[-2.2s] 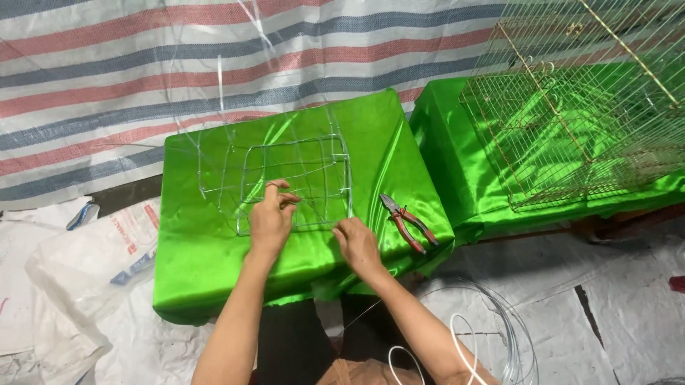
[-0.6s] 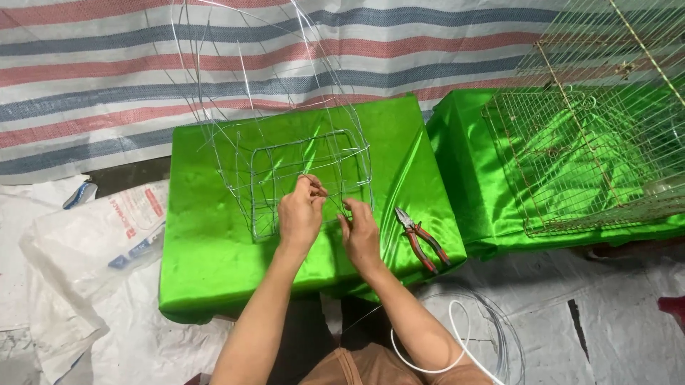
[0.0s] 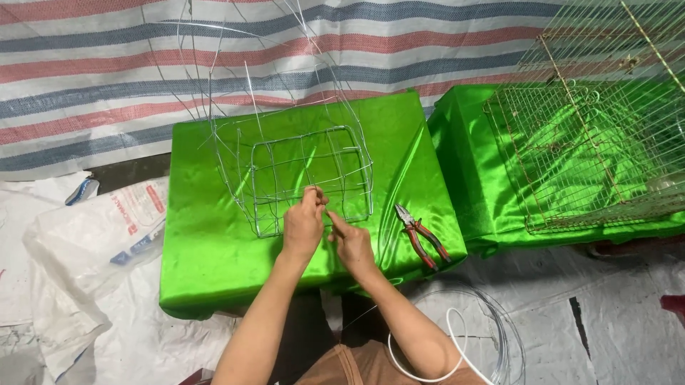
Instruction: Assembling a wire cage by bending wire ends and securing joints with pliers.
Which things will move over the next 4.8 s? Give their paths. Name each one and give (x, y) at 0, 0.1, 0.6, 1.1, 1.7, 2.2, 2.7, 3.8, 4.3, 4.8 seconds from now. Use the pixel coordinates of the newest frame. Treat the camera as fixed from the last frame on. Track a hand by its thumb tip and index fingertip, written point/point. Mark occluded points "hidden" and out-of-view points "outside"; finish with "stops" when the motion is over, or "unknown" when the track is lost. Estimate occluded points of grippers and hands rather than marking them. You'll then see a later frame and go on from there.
long thin silver wire strand: (327, 212) (327, 214) (326, 222) (335, 221) (405, 261) (375, 204) (410, 176) (440, 243) (432, 238) (396, 186)
left hand: (323, 208)/(324, 200) (323, 210)/(325, 203) (323, 210)/(326, 210) (324, 220)/(333, 213) (325, 212)/(334, 204) (326, 217)/(331, 210) (330, 213)/(337, 208) (327, 216)/(334, 208) (321, 216)/(328, 214) (328, 216)/(333, 208)
right hand: (337, 233)/(327, 213) (338, 237)/(329, 216) (331, 244)/(327, 234) (339, 232)/(330, 226) (332, 235)/(326, 230) (329, 212)/(325, 218) (329, 201)/(339, 205) (331, 216)/(328, 207) (315, 210)/(319, 213) (326, 196)/(326, 201)

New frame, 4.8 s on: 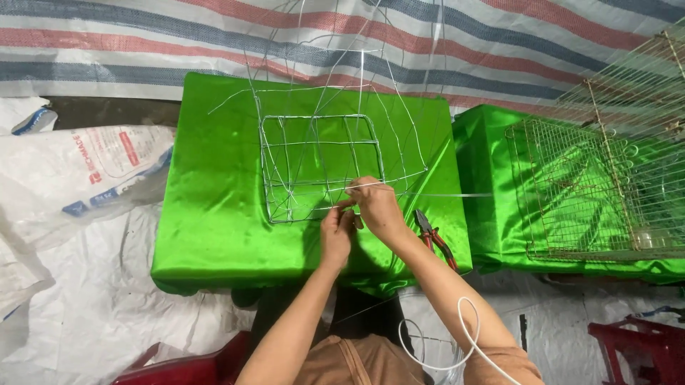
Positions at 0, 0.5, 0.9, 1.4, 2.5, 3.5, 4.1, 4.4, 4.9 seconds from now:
red and black handled pliers: (432, 237) (432, 237) (432, 237) (431, 238) (366, 256) (359, 253) (378, 254) (385, 241) (394, 212)
long thin silver wire strand: (428, 195) (419, 159) (438, 147) (429, 152) (416, 141) (417, 143) (420, 152) (416, 148) (416, 158)
left hand: (350, 210)/(357, 204) (356, 213)/(361, 204) (350, 213)/(356, 205) (345, 215)/(351, 208) (337, 206)/(350, 208) (337, 207)/(350, 211) (340, 218)/(343, 212) stops
right hand: (353, 190)/(351, 195) (356, 187)/(353, 203) (380, 208)/(375, 200) (422, 251)/(440, 240) (370, 282)/(357, 259) (355, 273)/(350, 260) (376, 289)/(365, 268) (399, 273)/(384, 254) (404, 225)/(395, 210)

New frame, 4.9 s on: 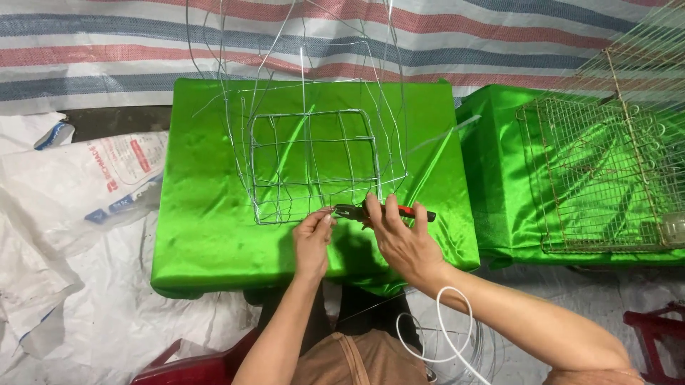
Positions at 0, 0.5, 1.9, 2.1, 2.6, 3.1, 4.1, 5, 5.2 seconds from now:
red and black handled pliers: (381, 213) (374, 213) (358, 211) (359, 213) (385, 228) (404, 230) (405, 255) stops
long thin silver wire strand: (409, 152) (419, 145) (431, 160) (432, 163) (432, 155) (434, 152) (437, 176) (449, 168) (448, 181)
left hand: (328, 220)/(333, 211) (328, 219)/(332, 209) (326, 218)/(331, 215) (325, 218)/(330, 214) (327, 212)/(331, 210) (330, 211)/(335, 209) (345, 210)/(351, 203) (344, 214)/(343, 195) (344, 213)/(345, 201)
right hand: (394, 226)/(385, 210) (410, 224)/(379, 208) (392, 211)/(373, 203) (385, 207)/(371, 201) (415, 230)/(407, 221) (388, 226)/(388, 213) (343, 197)/(344, 193) (349, 200)/(343, 196) (349, 202)/(343, 197)

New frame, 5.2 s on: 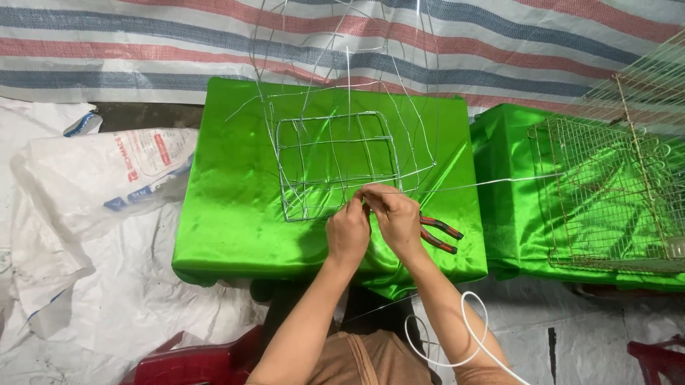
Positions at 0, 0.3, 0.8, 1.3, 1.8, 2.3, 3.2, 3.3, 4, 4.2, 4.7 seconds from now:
long thin silver wire strand: (462, 186) (455, 173) (452, 153) (453, 160) (425, 173) (412, 180) (421, 181) (422, 187) (371, 217) (371, 206) (354, 175)
left hand: (360, 211)/(362, 200) (356, 206)/(363, 209) (356, 208)/(363, 214) (358, 205)/(365, 210) (355, 206)/(365, 208) (350, 209)/(364, 207) (361, 210)/(371, 214) (360, 206)/(370, 214) (356, 187)/(355, 202) (351, 189)/(355, 197) (338, 201)/(345, 190)
right hand: (368, 199)/(362, 194) (369, 196)/(367, 196) (363, 198)/(369, 195) (369, 195)/(366, 196) (373, 203)/(370, 194) (365, 198)/(364, 197) (370, 200)/(377, 203) (369, 197)/(377, 200) (373, 280)/(371, 260) (384, 225)/(377, 219) (354, 175)/(347, 166)

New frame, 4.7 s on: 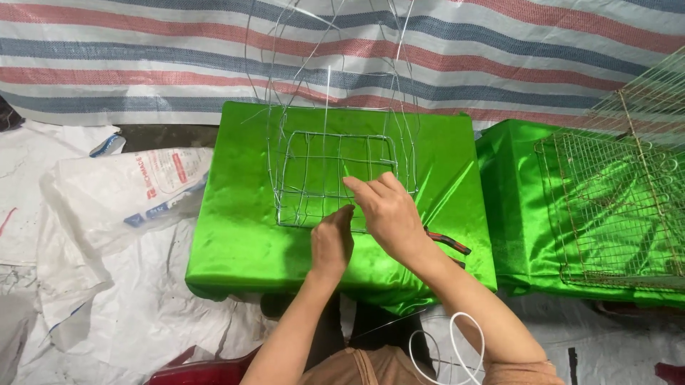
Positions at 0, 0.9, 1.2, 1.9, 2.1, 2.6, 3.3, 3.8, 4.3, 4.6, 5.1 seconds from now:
long thin silver wire strand: (359, 192) (367, 188) (367, 186) (417, 116) (414, 117) (375, 148) (348, 151) (346, 153) (347, 151) (347, 154) (341, 117)
left hand: (344, 217)/(351, 207) (352, 213)/(360, 211) (354, 215)/(360, 209) (365, 370)/(383, 346) (347, 252)/(360, 243) (338, 210)/(343, 208) (333, 213)/(337, 207) (334, 212)/(338, 209) (336, 179)/(336, 177) (343, 173)/(340, 184) (355, 179)/(348, 189)
right hand: (358, 193)/(351, 184) (358, 201)/(358, 203) (363, 197)/(363, 193) (368, 184)/(368, 180) (369, 179)/(369, 175) (362, 171)/(361, 170) (344, 161)/(345, 160) (345, 162)/(346, 166) (348, 153)/(347, 156) (347, 156)/(355, 145) (334, 117)/(336, 102)

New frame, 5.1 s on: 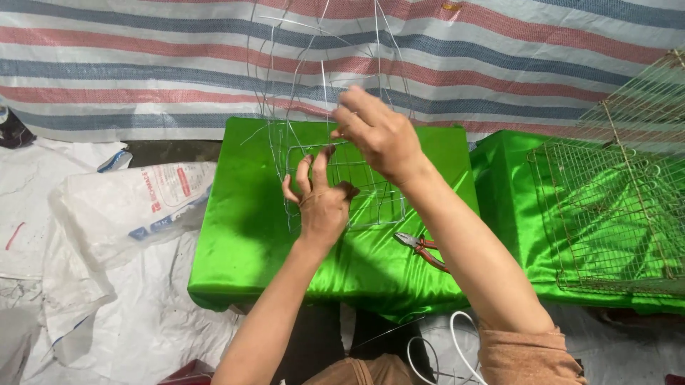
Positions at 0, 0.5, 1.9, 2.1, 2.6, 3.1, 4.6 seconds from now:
long thin silver wire strand: (340, 128) (353, 144) (356, 172) (356, 178) (362, 220) (375, 228) (373, 226)
left hand: (354, 187)/(347, 197) (356, 178)/(339, 151) (358, 191)/(350, 199) (360, 195)/(350, 201) (357, 194)/(350, 201) (359, 198)/(351, 198) (352, 210)/(357, 211)
right hand: (333, 128)/(335, 114) (366, 135)/(355, 108) (351, 180)/(368, 149) (356, 184)/(354, 161) (380, 239)/(365, 234) (391, 265)/(380, 239) (408, 211)/(403, 241)

